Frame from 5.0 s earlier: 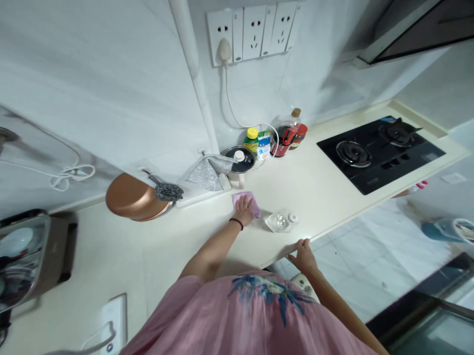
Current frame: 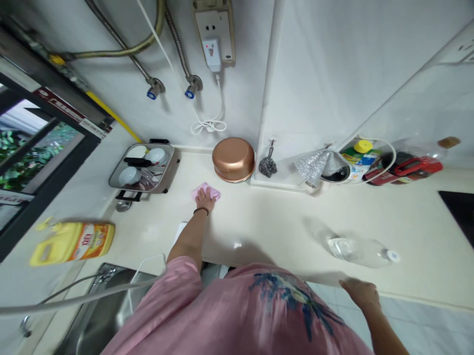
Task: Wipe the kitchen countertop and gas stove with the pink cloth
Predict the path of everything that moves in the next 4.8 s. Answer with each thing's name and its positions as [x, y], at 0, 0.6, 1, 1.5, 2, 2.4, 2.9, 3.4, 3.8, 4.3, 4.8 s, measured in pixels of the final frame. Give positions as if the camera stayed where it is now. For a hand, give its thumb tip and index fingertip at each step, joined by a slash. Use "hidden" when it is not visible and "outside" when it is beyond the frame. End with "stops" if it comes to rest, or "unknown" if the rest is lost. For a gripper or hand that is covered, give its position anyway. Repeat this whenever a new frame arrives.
pink cloth: [206, 193] [245, 208] [268, 227] [212, 214] [226, 236] [224, 233] [223, 233] [246, 224] [264, 218] [216, 202] [290, 203]
clear plastic bottle: [363, 251] [363, 251] [363, 251] [363, 251] [363, 250] [313, 234] [281, 234] [353, 252] stops
left hand: [215, 198]/[208, 189] [254, 218]/[250, 205] [275, 243]/[276, 226] [220, 220]/[212, 210] [235, 246]/[230, 232] [233, 242]/[227, 228] [233, 242]/[227, 228] [255, 237]/[252, 221] [270, 231]/[270, 216] [225, 205]/[216, 197] [297, 216]/[297, 202]
right hand: [342, 282]/[345, 285] [342, 282]/[348, 288] [337, 282]/[348, 286] [338, 273]/[351, 280] [342, 249]/[370, 249] [314, 245]/[321, 227] [288, 245]/[291, 227] [335, 251]/[358, 247] [335, 269]/[356, 277] [332, 274]/[356, 278] [334, 276]/[351, 278]

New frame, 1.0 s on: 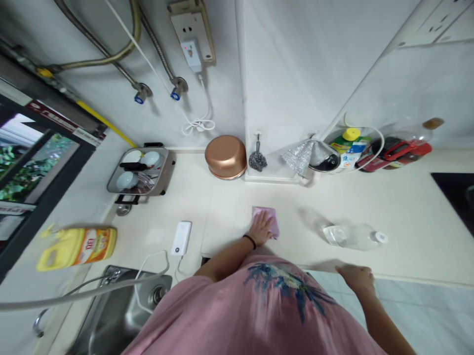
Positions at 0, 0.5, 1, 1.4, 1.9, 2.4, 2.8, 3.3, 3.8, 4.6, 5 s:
pink cloth: [265, 221] [209, 212] [224, 232] [222, 230] [221, 229] [243, 219] [260, 212] [213, 200] [286, 196] [243, 196] [227, 211]
clear plastic bottle: [354, 236] [354, 236] [355, 236] [307, 224] [276, 226] [345, 237] stops
left hand: [272, 235]/[273, 219] [217, 217]/[210, 208] [233, 242]/[228, 228] [232, 238]/[225, 225] [232, 238]/[225, 224] [252, 231]/[249, 216] [267, 225]/[266, 210] [221, 202]/[213, 196] [292, 208]/[292, 195] [250, 203]/[247, 192] [236, 219]/[229, 207]
right hand: [334, 268]/[345, 272] [334, 260]/[347, 266] [336, 236]/[364, 234] [310, 234]/[316, 217] [284, 237]/[286, 219] [329, 238]/[351, 233] [331, 257]/[352, 263] [329, 261]/[353, 264] [330, 263]/[348, 264] [332, 264]/[351, 264] [331, 263]/[354, 265]

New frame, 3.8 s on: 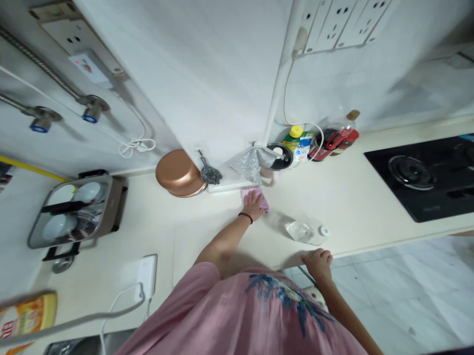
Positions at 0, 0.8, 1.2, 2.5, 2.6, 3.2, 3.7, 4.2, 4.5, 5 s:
pink cloth: [255, 198] [212, 208] [198, 228] [226, 206] [248, 207] [273, 193] [268, 227] [214, 211] [217, 206] [226, 235]
left hand: [263, 209]/[261, 195] [221, 214]/[216, 203] [209, 234]/[200, 224] [243, 215]/[234, 202] [257, 217]/[253, 203] [278, 199]/[276, 185] [275, 242]/[277, 225] [223, 219]/[218, 207] [229, 214]/[221, 201] [236, 247]/[232, 231]

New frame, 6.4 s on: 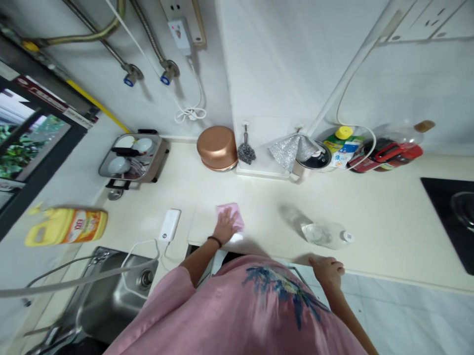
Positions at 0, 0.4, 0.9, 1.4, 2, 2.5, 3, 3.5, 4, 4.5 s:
pink cloth: [230, 216] [210, 193] [264, 230] [204, 199] [275, 228] [220, 183] [228, 218] [263, 231] [206, 227] [271, 223]
left hand: [237, 227]/[237, 213] [218, 196]/[211, 188] [268, 247]/[273, 231] [212, 203]/[205, 194] [277, 245]/[284, 230] [229, 189]/[226, 178] [234, 230]/[233, 214] [264, 250]/[272, 234] [209, 237]/[213, 224] [273, 239]/[280, 224]
right hand: [314, 257]/[335, 259] [314, 255]/[334, 257] [314, 255]/[336, 260] [314, 254]/[336, 260] [314, 254]/[336, 259] [314, 254]/[333, 259] [314, 256]/[332, 258] [313, 256]/[335, 260] [313, 258]/[334, 261] [310, 243]/[334, 239]

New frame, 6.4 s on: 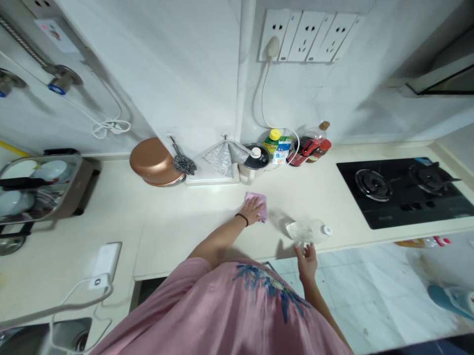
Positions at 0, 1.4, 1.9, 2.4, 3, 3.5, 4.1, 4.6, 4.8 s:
pink cloth: [256, 205] [264, 216] [260, 237] [259, 225] [257, 211] [258, 212] [264, 224] [262, 237] [277, 246]
white power bank: [105, 265] [108, 258] [127, 248] [204, 214] [210, 213] [207, 215] [210, 214] [212, 213] [213, 210]
left hand: [261, 218]/[265, 205] [124, 258]/[99, 261] [138, 249]/[121, 251] [204, 223]/[199, 210] [207, 219]/[199, 206] [195, 227]/[190, 215] [203, 226]/[199, 212] [216, 221]/[205, 210] [215, 214]/[201, 204]
right hand: [297, 247]/[308, 241] [257, 223]/[261, 211] [252, 244]/[254, 231] unknown

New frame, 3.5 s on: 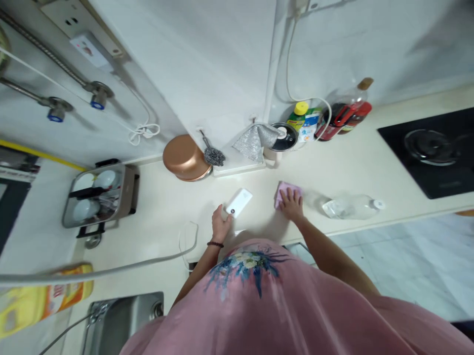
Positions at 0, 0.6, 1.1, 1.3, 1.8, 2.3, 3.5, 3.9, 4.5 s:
pink cloth: [288, 194] [296, 206] [295, 218] [312, 225] [366, 217] [360, 210] [343, 190] [337, 177] [327, 156]
clear plastic bottle: [352, 207] [352, 207] [352, 207] [352, 207] [352, 207] [352, 207] [321, 200] [318, 206] [318, 201]
white power bank: [238, 203] [241, 202] [243, 200] [243, 198] [247, 197] [274, 196] [276, 200] stops
left hand: [229, 215]/[223, 205] [236, 213]/[230, 201] [247, 208]/[235, 198] [246, 201]/[231, 193] [248, 201]/[237, 193] [273, 202]/[261, 189] [324, 208]/[304, 195] [325, 214]/[304, 200] [325, 211]/[304, 196]
right hand: [281, 206]/[281, 197] [290, 213]/[289, 200] [296, 232]/[287, 221] [314, 238]/[304, 228] [359, 220]/[356, 210] [350, 216]/[348, 207] [343, 199]/[332, 189] unknown

